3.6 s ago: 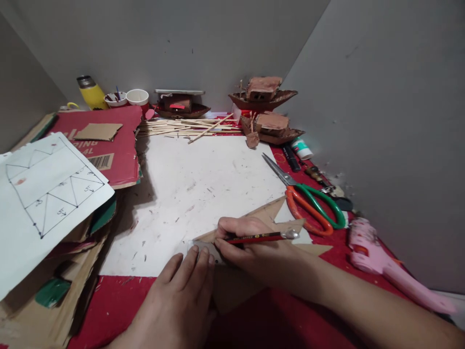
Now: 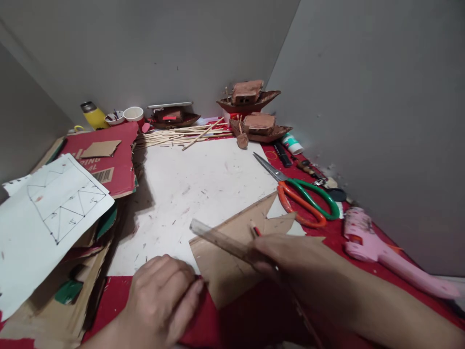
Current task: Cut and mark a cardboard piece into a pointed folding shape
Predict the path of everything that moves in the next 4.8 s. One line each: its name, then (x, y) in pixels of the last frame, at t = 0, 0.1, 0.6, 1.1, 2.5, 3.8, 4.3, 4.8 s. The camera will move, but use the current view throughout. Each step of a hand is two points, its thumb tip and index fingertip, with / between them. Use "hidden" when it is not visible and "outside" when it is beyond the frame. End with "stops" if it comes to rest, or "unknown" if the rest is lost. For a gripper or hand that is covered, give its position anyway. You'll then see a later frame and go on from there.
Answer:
red pencil: hidden (297, 265) (304, 262) (303, 234) (284, 239) (237, 240) (240, 236) (250, 225)
clear plastic ruler: hidden (240, 210) (245, 199) (253, 181) (243, 209) (210, 220) (208, 220) (209, 223)
brown cardboard piece with pointed cuts: (241, 249) (241, 249) (240, 240) (240, 232) (221, 238) (219, 249) stops
left hand: (195, 283)/(203, 283) (208, 300)/(213, 291) (211, 297)/(217, 274) (193, 273)/(204, 255) (194, 267)/(194, 230) (203, 266)/(200, 223) (210, 269)/(201, 222) (208, 268)/(204, 223)

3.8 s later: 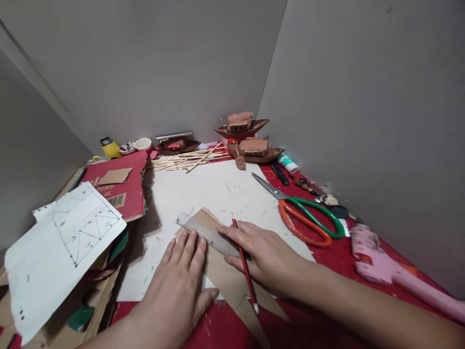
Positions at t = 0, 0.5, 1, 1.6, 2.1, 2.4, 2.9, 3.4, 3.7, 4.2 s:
red pencil: (244, 262) (246, 258) (256, 246) stops
right hand: (231, 254)/(217, 231) (236, 258)/(220, 247) (237, 228)/(228, 218) stops

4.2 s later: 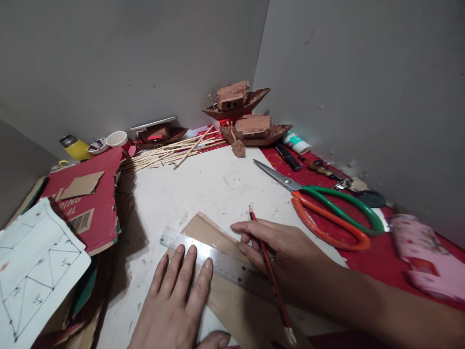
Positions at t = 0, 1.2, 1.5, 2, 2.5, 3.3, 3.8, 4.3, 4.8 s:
red pencil: (270, 268) (279, 263) (286, 264) (292, 263) (292, 262) (294, 263) (309, 256) (243, 216) (234, 207)
right hand: (242, 240)/(230, 230) (244, 231)/(230, 222) (244, 230)/(229, 220) (244, 229)/(229, 219) (243, 229)/(228, 220) (243, 230)/(228, 221) (254, 225)/(231, 219) (200, 228)/(205, 224) (198, 217)/(202, 214)

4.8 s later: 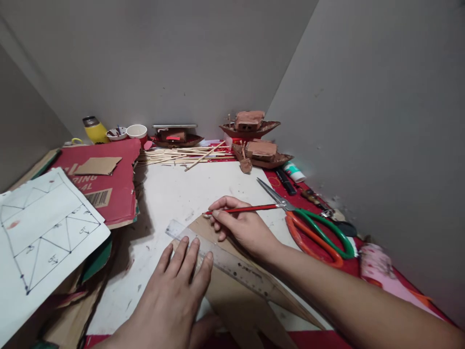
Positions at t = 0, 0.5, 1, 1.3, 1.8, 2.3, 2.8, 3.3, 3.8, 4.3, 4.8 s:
red pencil: (245, 209) (245, 206) (244, 204) (243, 201) (242, 196) (234, 206) (230, 211) (244, 200) (241, 202) stops
right hand: (211, 212)/(212, 212) (213, 211)/(217, 211) (216, 206)/(217, 207) (216, 199)/(220, 205) (217, 195)/(218, 208) (209, 211)/(211, 216) (206, 219)/(206, 220) (218, 200)/(220, 204) (215, 204)/(217, 208) stops

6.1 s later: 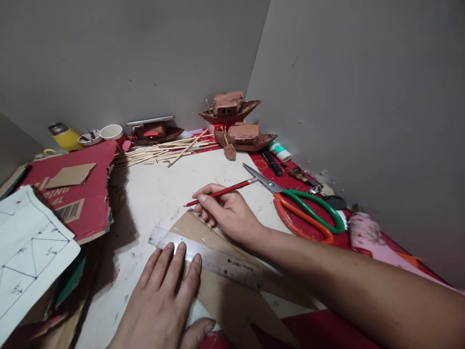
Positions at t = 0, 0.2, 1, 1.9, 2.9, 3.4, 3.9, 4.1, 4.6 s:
red pencil: (221, 193) (221, 192) (221, 191) (226, 187) (234, 191) (238, 194) (257, 188) (255, 191) (223, 211)
clear plastic ruler: (203, 256) (203, 270) (204, 274) (199, 247) (192, 228) (203, 189) (227, 163) (231, 163) (207, 217)
left hand: (210, 319)/(200, 260) (207, 329)/(198, 274) (193, 291)/(190, 259) (185, 285)/(181, 303) (180, 266)/(182, 262) (181, 268)/(181, 285) (181, 271)/(184, 284) (180, 271)/(184, 283) (177, 264)/(178, 276)
right hand: (195, 196)/(194, 199) (196, 195)/(195, 199) (197, 194)/(195, 199) (202, 186)/(201, 194) (201, 184)/(205, 195) (204, 184)/(205, 196) (222, 167)/(224, 172) (220, 170)/(221, 173) (206, 203)/(192, 205)

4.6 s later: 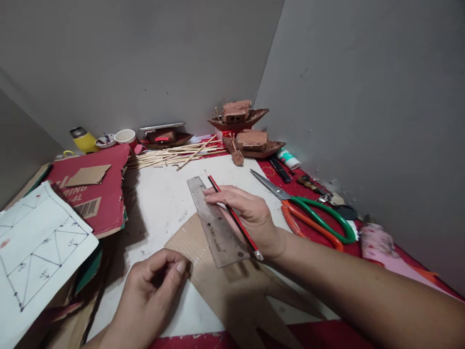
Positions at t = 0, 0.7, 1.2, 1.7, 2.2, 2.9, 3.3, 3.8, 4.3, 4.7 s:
red pencil: (232, 213) (235, 211) (235, 194) (231, 193) (231, 196) (229, 199) (228, 198) (231, 194) (234, 189) (234, 187)
clear plastic ruler: (216, 219) (183, 256) (187, 260) (188, 262) (186, 260) (186, 262) (186, 263) (185, 257) (198, 258) (204, 250)
left hand: (186, 262)/(186, 274) (181, 247)/(172, 235) (176, 256)/(179, 244) (216, 327)/(217, 274) (208, 255)/(204, 223) (208, 258)/(205, 229) (208, 259)/(205, 231) (181, 226)/(177, 209) (202, 285)/(205, 235) (203, 271)/(189, 221)
right hand: (216, 205)/(202, 206) (214, 202)/(202, 193) (205, 203)/(210, 207) (204, 206)/(211, 206) (205, 207)/(210, 211) (204, 208)/(207, 214) (204, 208)/(208, 214) (207, 202)/(210, 207) (209, 199)/(213, 201) (211, 197)/(213, 199)

